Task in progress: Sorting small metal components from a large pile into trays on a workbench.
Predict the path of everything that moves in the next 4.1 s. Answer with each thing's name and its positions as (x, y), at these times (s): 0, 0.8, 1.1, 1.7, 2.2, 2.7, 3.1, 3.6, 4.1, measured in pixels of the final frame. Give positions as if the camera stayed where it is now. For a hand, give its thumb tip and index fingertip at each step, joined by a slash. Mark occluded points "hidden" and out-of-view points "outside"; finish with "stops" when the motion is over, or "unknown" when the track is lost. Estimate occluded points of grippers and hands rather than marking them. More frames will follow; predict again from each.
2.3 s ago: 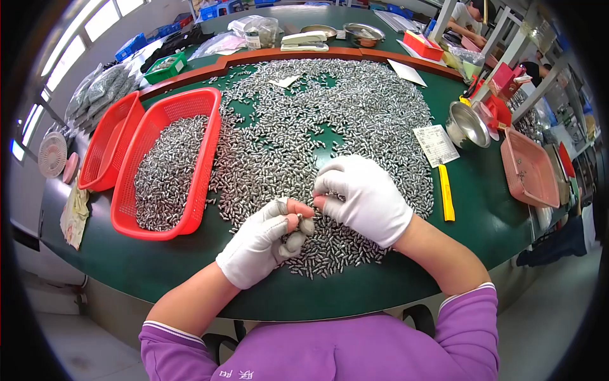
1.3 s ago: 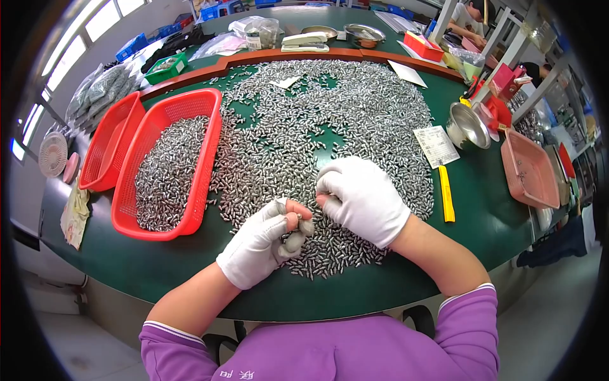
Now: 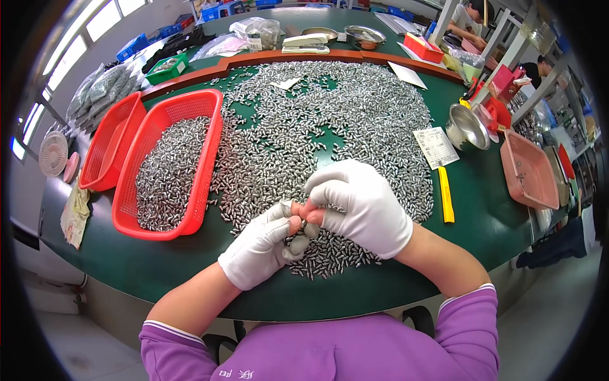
handful of small silver metal components: (301, 228) (295, 224) (298, 223) (296, 221) (295, 221) (293, 222) (294, 221) (297, 221) (290, 221)
left hand: (296, 218)/(309, 215) (290, 212)/(302, 215) (295, 219)/(307, 214) (295, 212)/(299, 214) (293, 210)/(297, 214) (288, 211)/(297, 213) (287, 210)/(299, 209) (293, 216)/(300, 214) (283, 206)/(296, 213)
right hand: (313, 220)/(315, 207) (325, 204)/(330, 200) (316, 211)/(322, 201) (323, 209)/(323, 197) (320, 214)/(324, 206) (321, 210)/(323, 201) (317, 203)/(318, 195) (318, 205)/(314, 193) (318, 214)/(321, 208)

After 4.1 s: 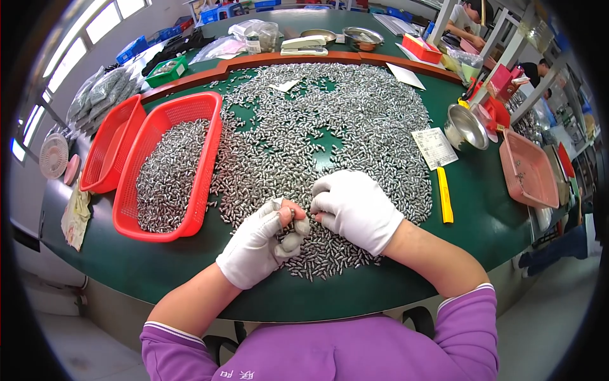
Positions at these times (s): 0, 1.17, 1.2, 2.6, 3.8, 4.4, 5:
left hand: (284, 208)/(297, 214) (292, 216)/(298, 216) (291, 216)/(299, 216) (296, 220)/(299, 216) (293, 217)/(304, 214) stops
right hand: (319, 215)/(322, 210) (315, 200)/(311, 183) (319, 201)/(315, 185) (309, 205)/(307, 200) (317, 209)/(322, 199) (324, 207)/(323, 193) (316, 203)/(319, 195)

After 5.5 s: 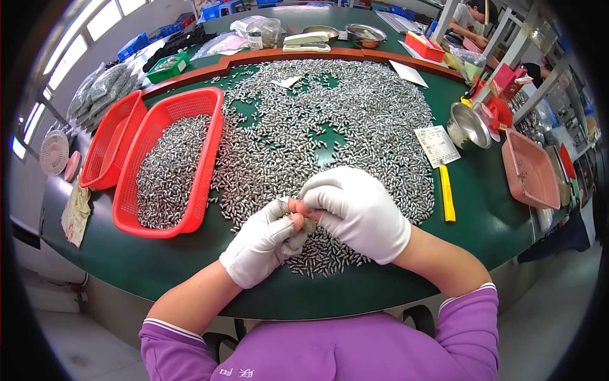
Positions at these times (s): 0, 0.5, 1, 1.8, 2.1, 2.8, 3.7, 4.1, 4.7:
right hand: (311, 214)/(312, 204) (328, 199)/(328, 189) (319, 196)/(323, 188) (323, 204)/(326, 197) (320, 202)/(325, 192) (322, 208)/(322, 199) (311, 217)/(303, 203) (322, 206)/(324, 198) (325, 213)/(330, 207)

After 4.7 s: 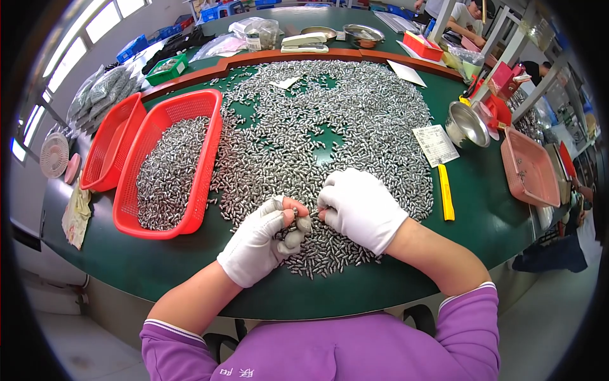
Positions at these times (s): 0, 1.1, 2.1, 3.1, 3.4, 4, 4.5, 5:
right hand: (323, 213)/(329, 207) (326, 209)/(331, 203) (333, 205)/(336, 200) (314, 204)/(313, 195) (307, 216)/(301, 205) (311, 219)/(306, 201) (320, 199)/(310, 185) (322, 199)/(324, 193)

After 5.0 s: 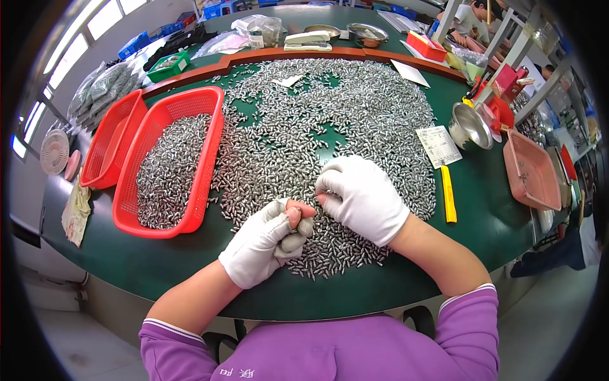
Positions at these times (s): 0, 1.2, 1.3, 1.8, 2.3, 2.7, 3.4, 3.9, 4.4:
left hand: (293, 207)/(309, 212) (293, 210)/(303, 211) (296, 212)/(306, 212) (296, 213)/(304, 213) (295, 214)/(304, 211) (297, 220)/(301, 211) (295, 212)/(301, 213) (299, 219)/(305, 210) (292, 211)/(300, 214)
right hand: (324, 199)/(326, 193) (323, 200)/(325, 194) (321, 205)/(323, 197) (320, 204)/(315, 189) (317, 204)/(320, 195) (306, 228)/(310, 210) (322, 208)/(323, 202) (312, 221)/(310, 208) (322, 206)/(322, 198)

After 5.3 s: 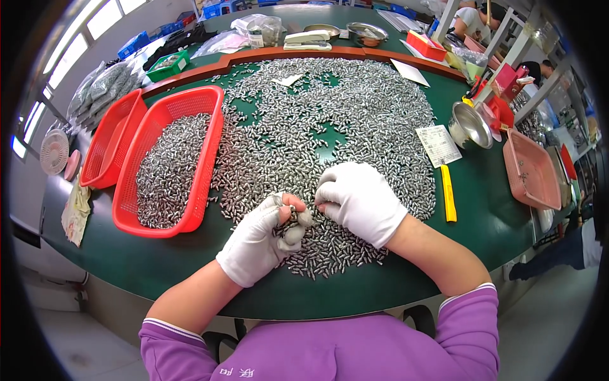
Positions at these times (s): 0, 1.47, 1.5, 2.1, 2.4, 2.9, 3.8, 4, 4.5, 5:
right hand: (323, 207)/(325, 201) (336, 198)/(339, 190) (337, 198)/(340, 190) (348, 203)/(348, 193) (335, 193)/(335, 188) (332, 198)/(333, 193) (313, 215)/(309, 201) (314, 215)/(311, 204) (335, 201)/(335, 191) (322, 199)/(325, 192)

